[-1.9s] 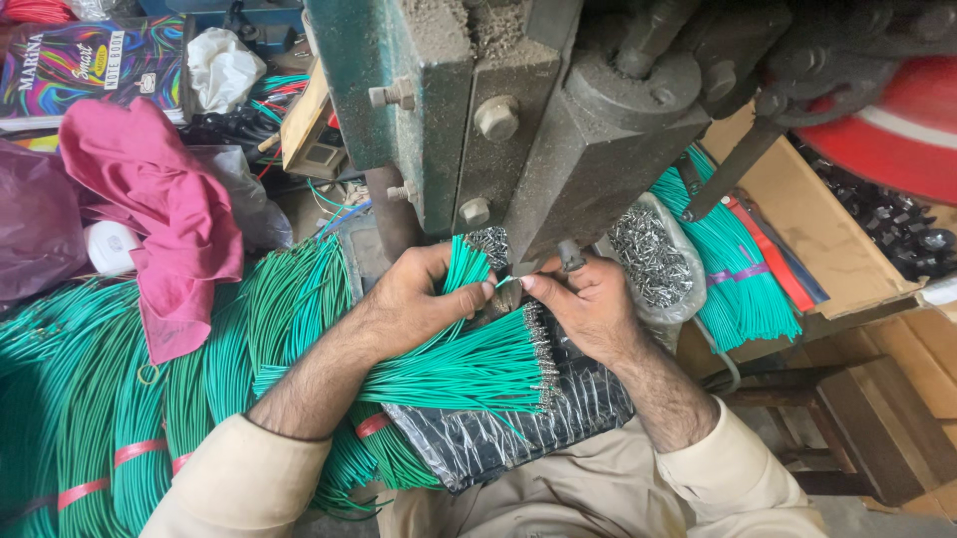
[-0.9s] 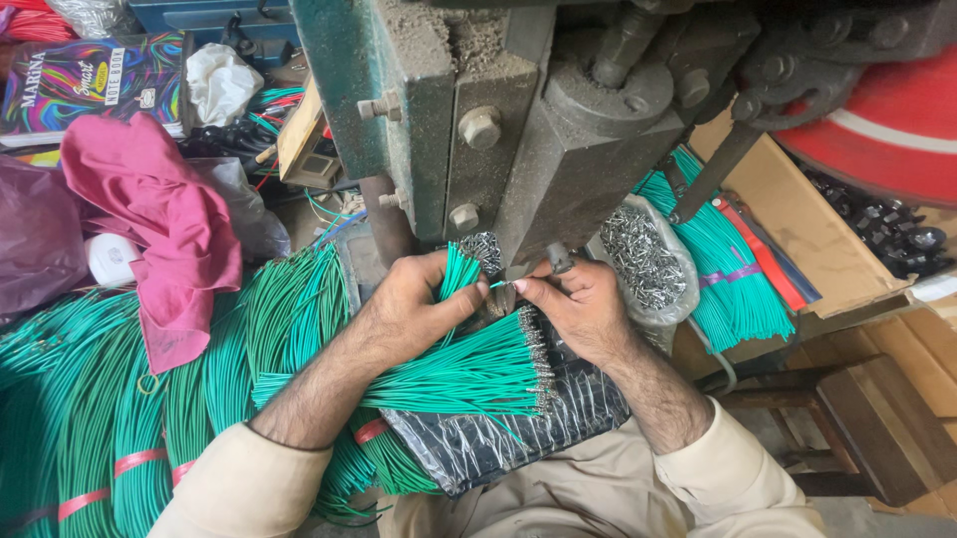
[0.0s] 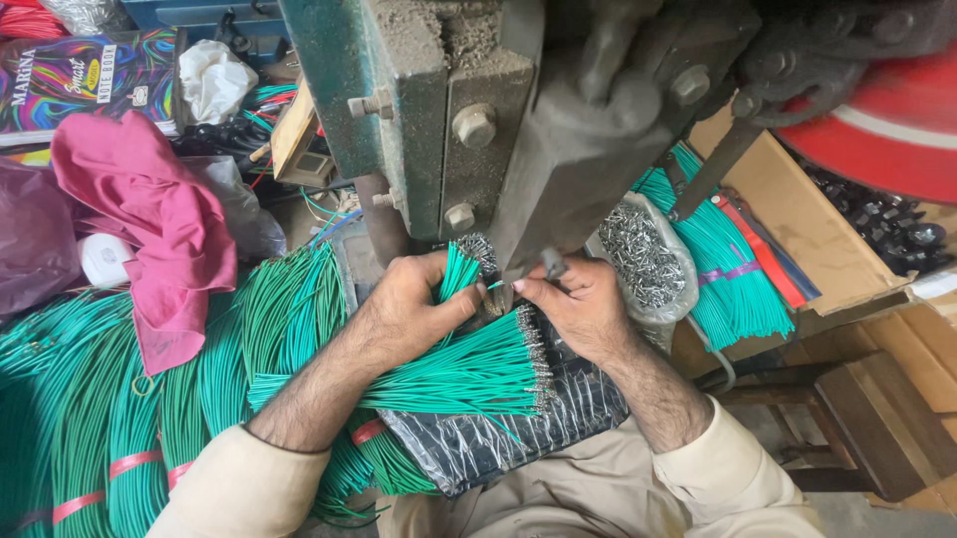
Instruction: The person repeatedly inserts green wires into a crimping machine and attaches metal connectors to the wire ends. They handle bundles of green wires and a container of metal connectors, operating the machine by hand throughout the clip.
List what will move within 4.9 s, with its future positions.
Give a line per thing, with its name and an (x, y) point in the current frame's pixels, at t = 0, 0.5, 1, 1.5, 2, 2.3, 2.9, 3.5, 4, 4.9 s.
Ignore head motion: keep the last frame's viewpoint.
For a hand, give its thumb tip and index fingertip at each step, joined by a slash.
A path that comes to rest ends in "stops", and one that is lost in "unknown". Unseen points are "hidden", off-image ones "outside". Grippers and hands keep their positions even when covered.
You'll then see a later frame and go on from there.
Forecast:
left hand: (476, 293)/(472, 289) (489, 322)/(485, 297) (484, 303)/(484, 299) (483, 301)/(477, 301) (482, 295)/(476, 293) (480, 292)/(474, 289) (486, 303)/(481, 290) (481, 300)/(478, 293) (478, 294)/(474, 293) (484, 302)/(480, 296)
right hand: (521, 286)/(522, 285) (572, 302)/(563, 293) (578, 334)/(584, 327) (556, 277)/(546, 270) (520, 284)/(518, 281) (517, 283)/(517, 281) (524, 294)/(518, 284) (573, 316)/(581, 310) (528, 282)/(521, 276) (575, 307)/(567, 296)

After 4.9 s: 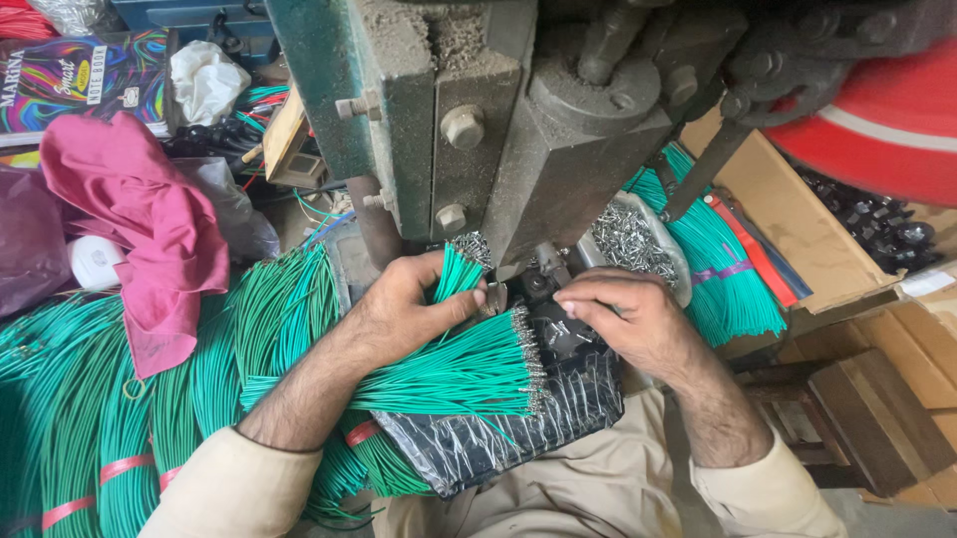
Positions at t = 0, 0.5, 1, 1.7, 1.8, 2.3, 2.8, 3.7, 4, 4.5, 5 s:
right hand: (570, 307)/(562, 296) (564, 300)/(559, 294) (521, 285)/(516, 279) (511, 287)/(511, 282) (515, 295)/(510, 285) (561, 330)/(570, 319) (522, 282)/(515, 278) (580, 319)/(572, 311) (581, 343)/(592, 335) (523, 283)/(518, 280) (512, 288)/(510, 285)

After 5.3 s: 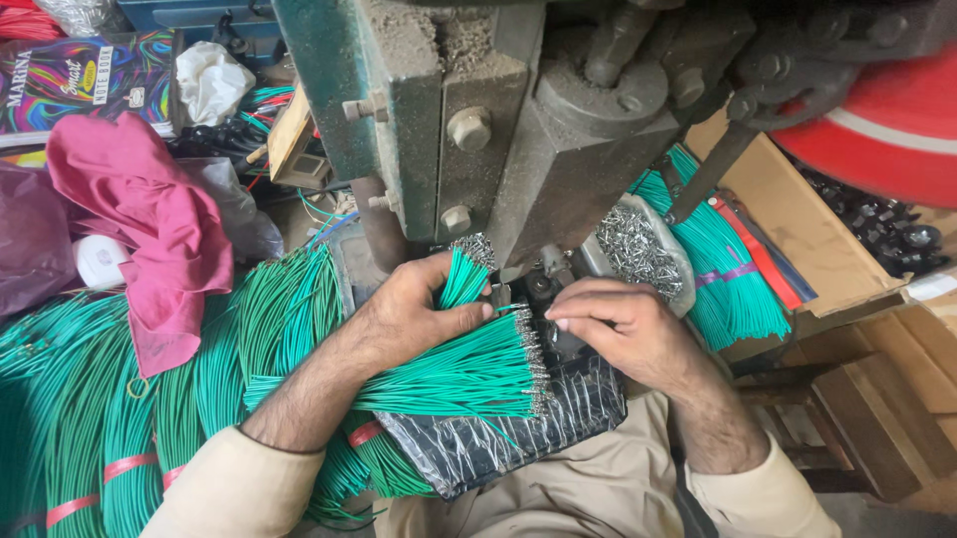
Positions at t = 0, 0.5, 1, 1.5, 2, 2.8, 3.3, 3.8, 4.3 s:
bundle of green wires: (452, 372) (452, 371) (452, 372) (453, 374) (459, 376) (460, 408) (455, 400) (455, 392) (455, 389)
small handful of metal connectors: hidden hidden hidden hidden (634, 265) (568, 340) stops
left hand: (485, 315)/(479, 296) (482, 294)/(478, 292) (479, 293)/(475, 288) (482, 317)/(476, 299) (473, 322)/(480, 310) (489, 360)/(498, 343) (491, 328)/(482, 324) (489, 328)/(483, 330) (486, 302)/(475, 300)
right hand: (563, 322)/(553, 314) (544, 285)/(533, 280) (515, 286)/(515, 284) (550, 304)/(540, 293) (637, 266)/(628, 253) (588, 352)/(571, 340) (614, 333)/(605, 324) (590, 350)/(589, 336) (583, 312)/(575, 305)

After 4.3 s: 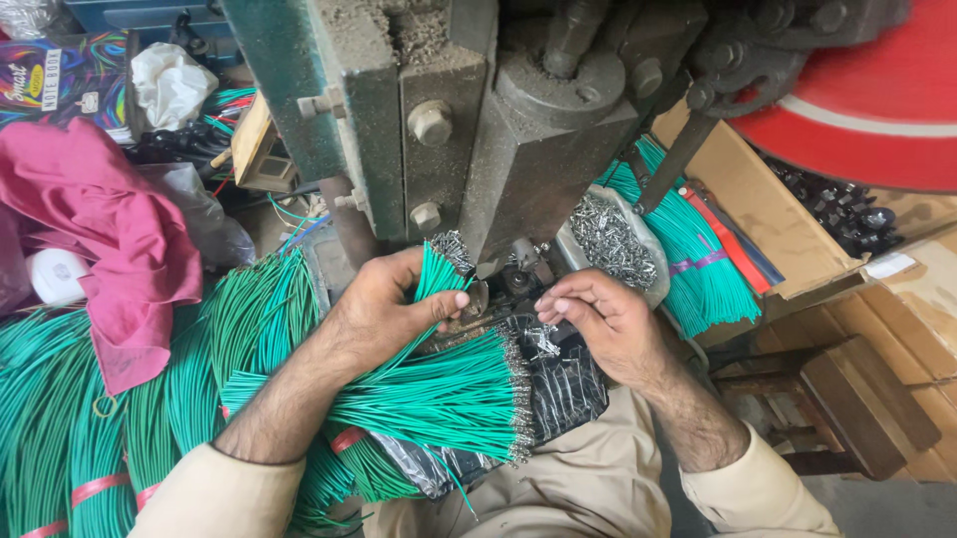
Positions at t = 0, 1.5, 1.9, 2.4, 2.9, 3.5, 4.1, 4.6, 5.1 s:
right hand: (563, 305)/(555, 299) (560, 313)/(554, 302) (564, 351)/(560, 339) (530, 285)/(518, 269) (498, 285)/(496, 281) (500, 292)/(493, 283) (537, 329)/(537, 316) (512, 281)/(507, 274) (505, 284)/(498, 277)

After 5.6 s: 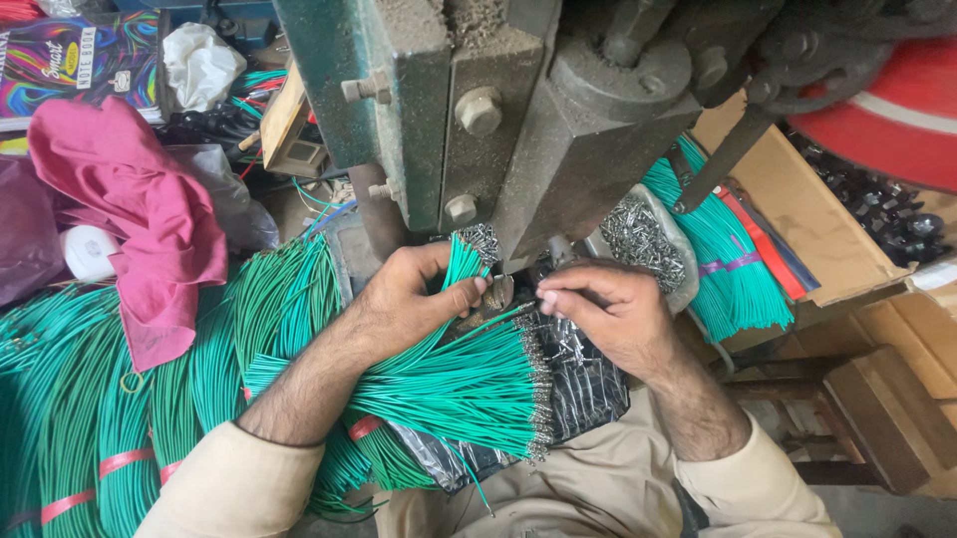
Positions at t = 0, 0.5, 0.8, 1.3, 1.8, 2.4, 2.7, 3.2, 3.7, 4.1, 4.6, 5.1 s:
left hand: (482, 289)/(483, 292) (485, 293)/(479, 285) (480, 288)/(480, 284) (480, 285)/(474, 286) (480, 290)/(481, 287) (477, 289)/(475, 284) (479, 285)/(479, 278) (477, 282)/(476, 274) (473, 290)/(479, 285) (478, 295)/(475, 284) stops
right hand: (553, 300)/(544, 287) (557, 282)/(548, 276) (529, 277)/(525, 272) (523, 280)/(518, 269) (571, 290)/(561, 279) (557, 276)/(547, 273) (520, 274)/(518, 271) (513, 278)/(513, 275) (572, 325)/(569, 306) (561, 282)/(550, 273) (515, 276)/(511, 272) (516, 282)/(510, 275)

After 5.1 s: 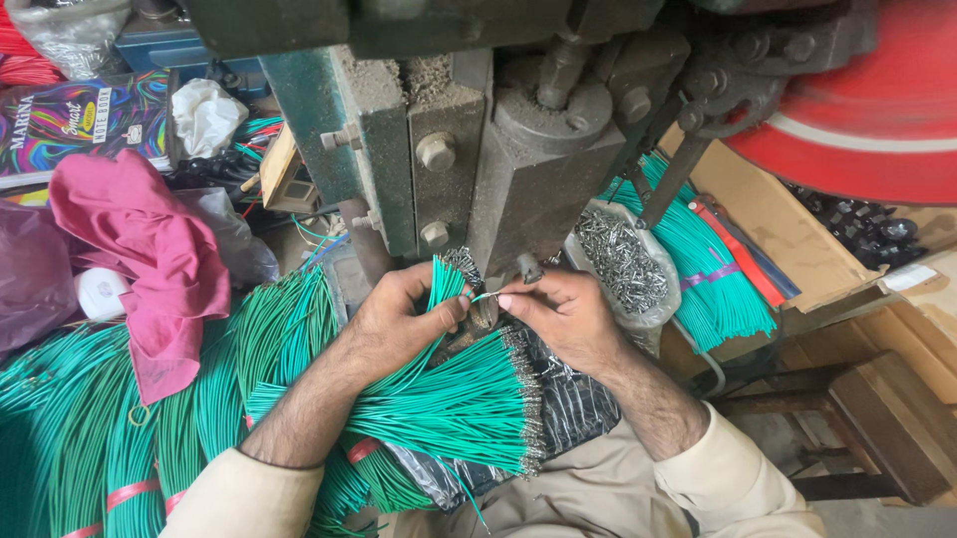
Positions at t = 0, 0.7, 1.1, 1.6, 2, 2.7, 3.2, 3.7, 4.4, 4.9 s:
left hand: (465, 307)/(466, 302) (472, 310)/(470, 306) (471, 304)/(469, 302) (471, 303)/(470, 299) (474, 309)/(469, 312) (473, 308)/(470, 306) (471, 306)/(468, 305) (480, 324)/(479, 309) (485, 325)/(481, 311) (472, 309)/(472, 301)
right hand: (508, 303)/(502, 296) (555, 301)/(543, 292) (507, 296)/(507, 296) (506, 299)/(503, 296) (562, 350)/(559, 329) (528, 300)/(517, 292) (515, 293)/(510, 296) (559, 324)/(554, 312) (559, 297)/(549, 289) (514, 299)/(507, 293)

